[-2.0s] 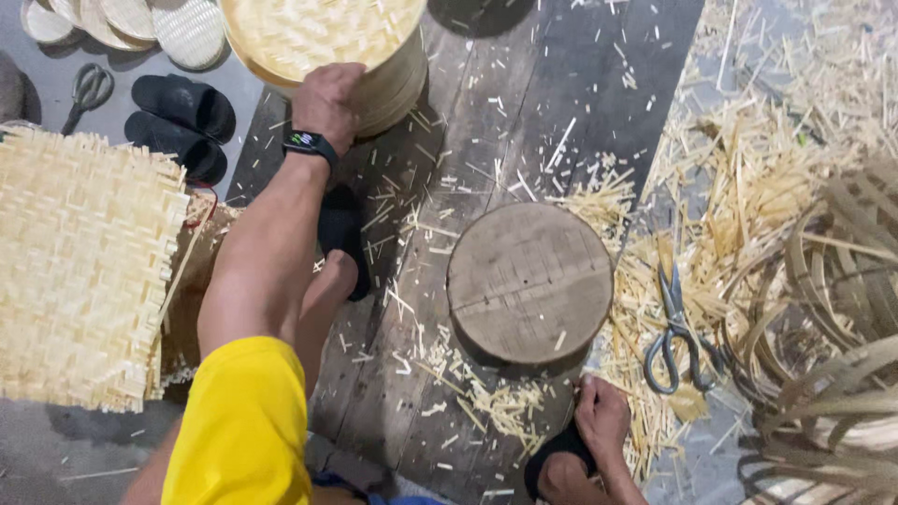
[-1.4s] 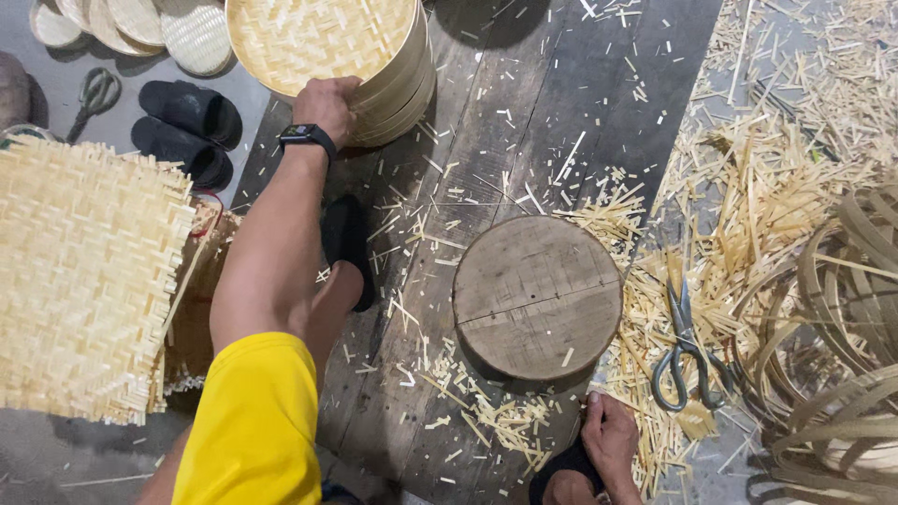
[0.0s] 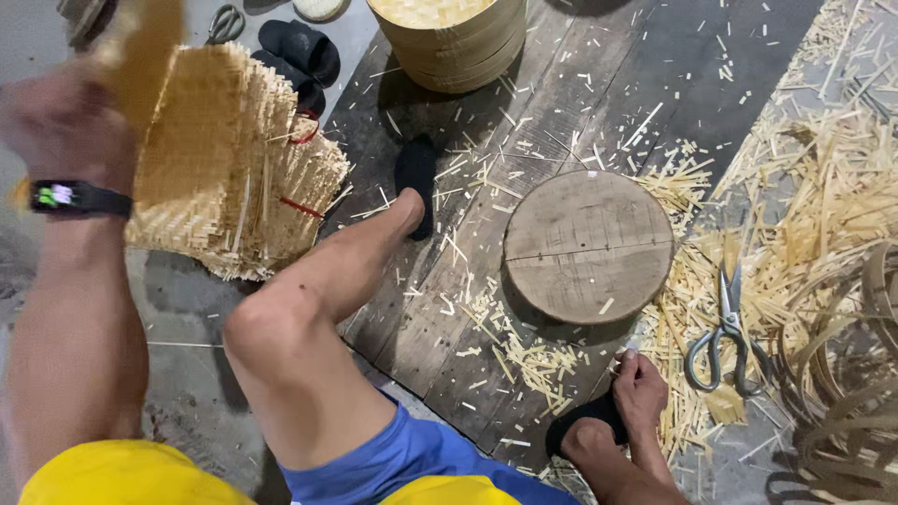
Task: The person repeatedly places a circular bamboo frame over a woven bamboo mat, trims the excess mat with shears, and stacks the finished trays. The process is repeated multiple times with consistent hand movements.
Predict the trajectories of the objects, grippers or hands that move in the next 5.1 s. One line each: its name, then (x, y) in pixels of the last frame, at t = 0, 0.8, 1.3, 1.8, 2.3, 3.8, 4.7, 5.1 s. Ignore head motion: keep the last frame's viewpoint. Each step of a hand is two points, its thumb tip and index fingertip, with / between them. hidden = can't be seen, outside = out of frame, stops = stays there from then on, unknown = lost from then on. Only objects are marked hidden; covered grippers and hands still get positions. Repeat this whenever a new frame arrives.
woven bamboo mat: (140, 70) (501, 127) (606, 253) (598, 252) (636, 267) (604, 269) stops
circular bamboo hoop: hidden hidden hidden hidden hidden outside (663, 338) (668, 276)
left hand: (106, 108)/(124, 102) (435, 214)/(472, 195) (539, 244)/(521, 207) (525, 235)/(515, 228) (580, 295)/(586, 287) (644, 195)/(643, 208) (583, 202)/(572, 228) (554, 189)/(550, 214)
right hand: (630, 352)/(623, 360) (665, 351)/(641, 345) (655, 299)/(664, 302) (595, 289)/(627, 258) (587, 295)/(609, 266) outside (783, 378)/(810, 335) (816, 373)/(834, 330)

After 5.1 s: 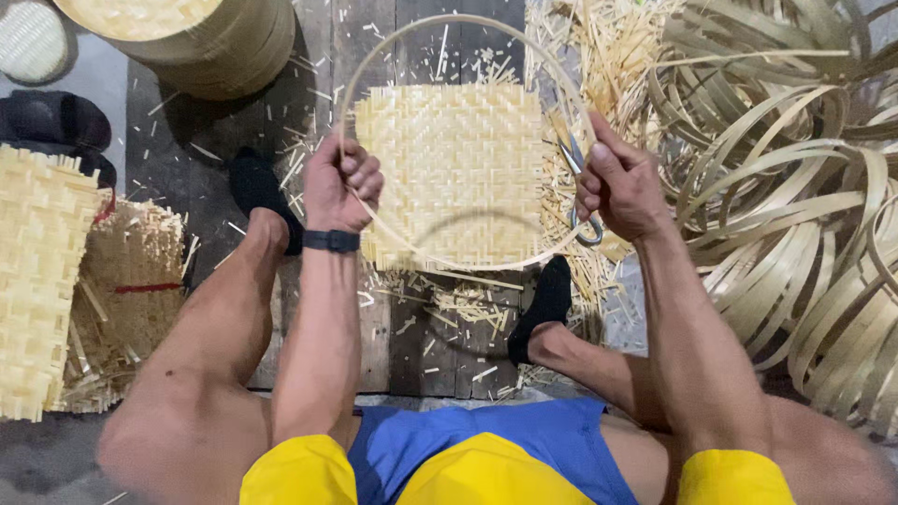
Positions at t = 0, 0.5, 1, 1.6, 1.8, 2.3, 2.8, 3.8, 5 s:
woven bamboo mat: (449, 175) (449, 175) (449, 175) (449, 175) (449, 175) (449, 175) (438, 160) (436, 178) (434, 197)
circular bamboo hoop: (466, 143) (451, 156) (433, 180) (437, 185) (438, 184) (438, 185) (443, 173) (436, 184) (439, 195)
left hand: (334, 127)/(345, 151) (336, 150)/(340, 136) (354, 191)/(347, 177) (358, 196)/(351, 185) (359, 199)/(352, 185) (360, 200)/(353, 192) (417, 99)/(415, 95) (424, 94)/(412, 113) (357, 145)/(362, 180)
right hand: (594, 148)/(589, 110) (546, 159)/(555, 136) (504, 170)/(509, 152) (507, 168)/(514, 162) (509, 172)/(514, 169) (508, 170)/(512, 169) (403, 253)/(394, 205) (478, 98)/(482, 117) (365, 118)/(393, 122)

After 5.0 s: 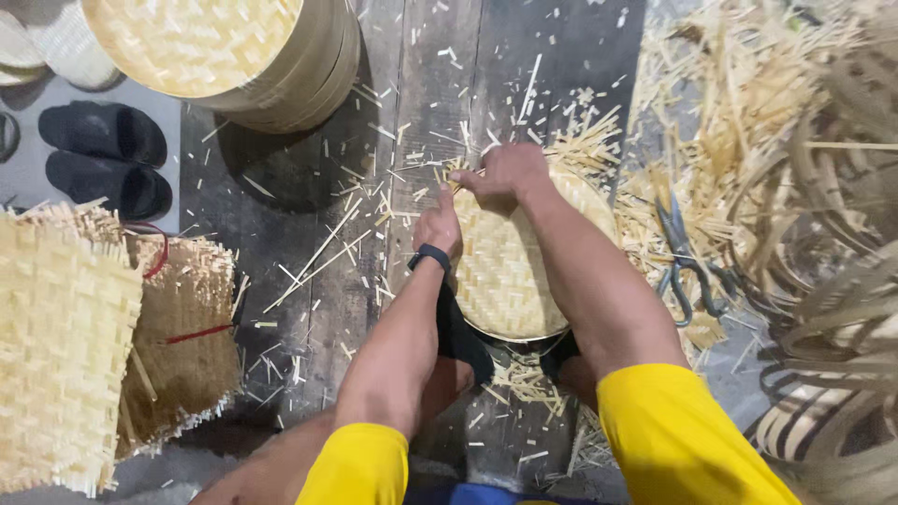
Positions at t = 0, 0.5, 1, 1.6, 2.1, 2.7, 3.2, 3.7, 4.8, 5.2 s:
woven bamboo mat: (522, 255) (523, 213) (511, 240) (526, 257) (530, 275) (526, 283) (522, 267) (521, 269) (529, 278) (525, 281)
circular bamboo hoop: (528, 252) (523, 214) (511, 243) (526, 257) (530, 275) (526, 283) (522, 267) (521, 269) (529, 278) (525, 281)
round wooden mold block: hidden hidden hidden (531, 259) (535, 280) (533, 286) (531, 270) (528, 272) (536, 281) (531, 283)
large metal shears: (682, 258) (682, 258) (682, 258) (682, 258) (682, 258) (665, 269) (722, 376) (755, 182) (644, 271) (639, 258)
left hand: (443, 189)/(442, 218) (392, 210)/(389, 212) (405, 218)/(423, 226) (446, 226)/(428, 217) (500, 294)/(465, 248) (586, 290)/(534, 243) (572, 298)/(555, 243) (569, 299)/(550, 243) (551, 331)/(577, 274) (530, 338)/(572, 292)
right hand: (460, 175)/(492, 173) (717, 324)/(743, 298) (627, 235)/(595, 237) (631, 253)/(632, 242) (553, 282)/(558, 240) (667, 316)/(694, 292) (758, 369)/(770, 362) (758, 208)/(775, 211) (642, 273)/(659, 254) (641, 269)/(661, 245)

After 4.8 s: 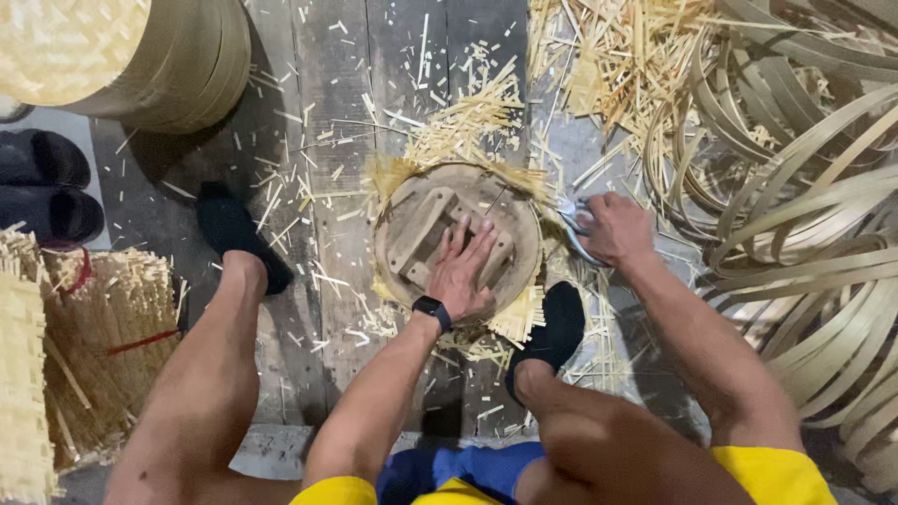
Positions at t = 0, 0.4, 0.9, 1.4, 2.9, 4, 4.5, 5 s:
large metal shears: (571, 219) (563, 207) (549, 196) (538, 201) (531, 199) (553, 205) (557, 202) (539, 200)
left hand: (483, 292)/(494, 230) (466, 302)/(493, 249) (507, 267)/(452, 226) (497, 296)/(467, 238) (498, 278)/(470, 214) (497, 279)/(447, 230) (500, 294)/(472, 238) (483, 312)/(481, 253)
right hand: (568, 221)/(584, 199) (566, 218)/(585, 191) (558, 211)/(579, 190) (548, 208)/(565, 185) (541, 215)/(561, 193) (562, 219)/(576, 196) (555, 211)/(574, 190) (549, 217)/(571, 188)

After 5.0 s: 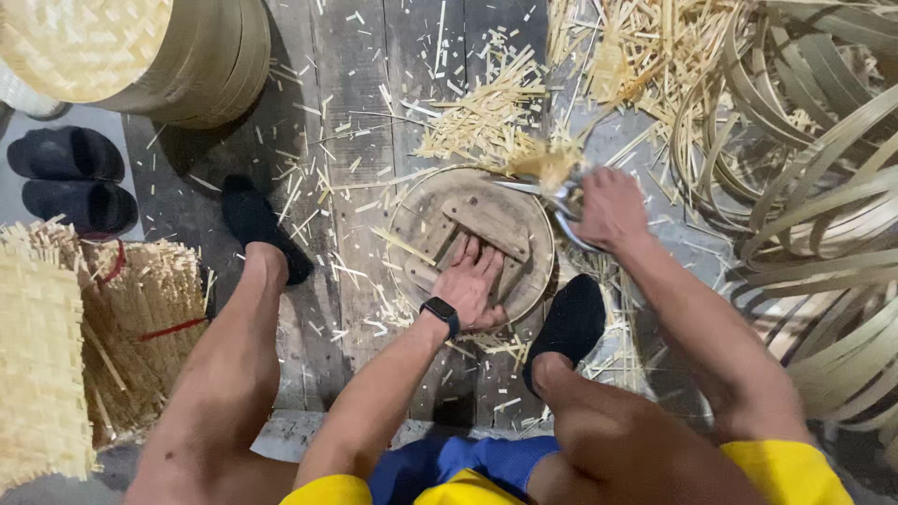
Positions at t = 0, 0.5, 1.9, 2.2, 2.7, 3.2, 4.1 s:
woven bamboo mat: (469, 250) (471, 251) (476, 247) (478, 246) (487, 215) (484, 206) (377, 149)
circular bamboo hoop: (469, 250) (471, 251) (476, 247) (478, 246) (487, 215) (484, 206) (377, 149)
round wooden mold block: (469, 248) (472, 251) (477, 244) (474, 247) (485, 217) (479, 209) (550, 249)
large metal shears: (557, 195) (540, 184) (642, 163) stops
left hand: (498, 308)/(497, 249) (468, 323)/(496, 265) (405, 218)/(401, 218) (403, 232)/(398, 235) (448, 286)/(445, 284) (442, 270)/(436, 269) (262, 146)/(294, 160)
right hand: (567, 212)/(591, 182) (558, 206)/(576, 172) (548, 255)/(557, 248) (553, 250)/(560, 245) (565, 239)/(566, 245) (541, 221)/(563, 203) (607, 229)/(569, 212)

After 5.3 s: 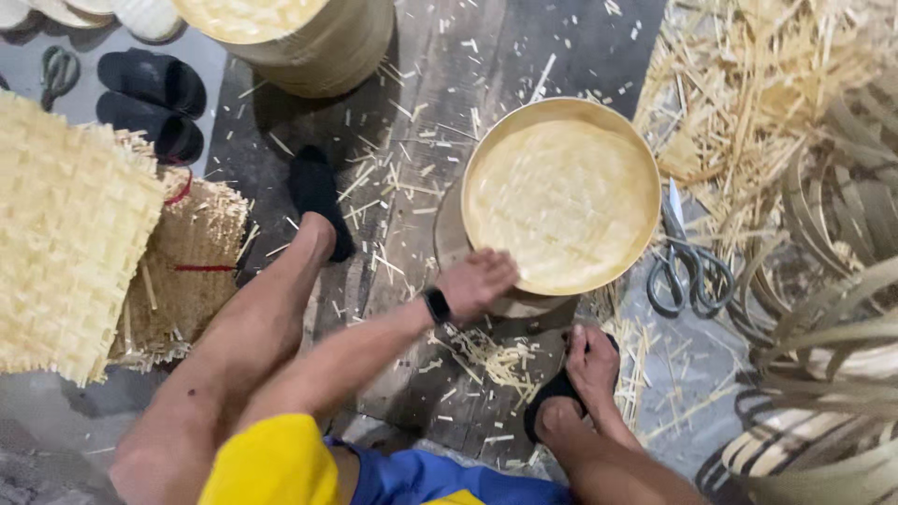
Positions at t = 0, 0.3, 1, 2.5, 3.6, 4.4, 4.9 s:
woven bamboo mat: (560, 198) outside outside (318, 84) stops
woven bamboo mat: (63, 238) (63, 238) (63, 238) (527, 247) (569, 241) (514, 240) (560, 292)
circular bamboo hoop: (560, 196) outside outside (318, 85) stops
left hand: (495, 277)/(518, 263) (340, 70)/(357, 63) (285, 64)/(289, 36) (450, 217)/(444, 210) (491, 274)/(491, 261) (455, 227)/(434, 214) (534, 190)/(552, 195)
right hand: (580, 328)/(576, 335) (582, 330)/(576, 335) (580, 329)/(576, 334) (608, 271)/(615, 268) (522, 296)/(535, 257) outside outside

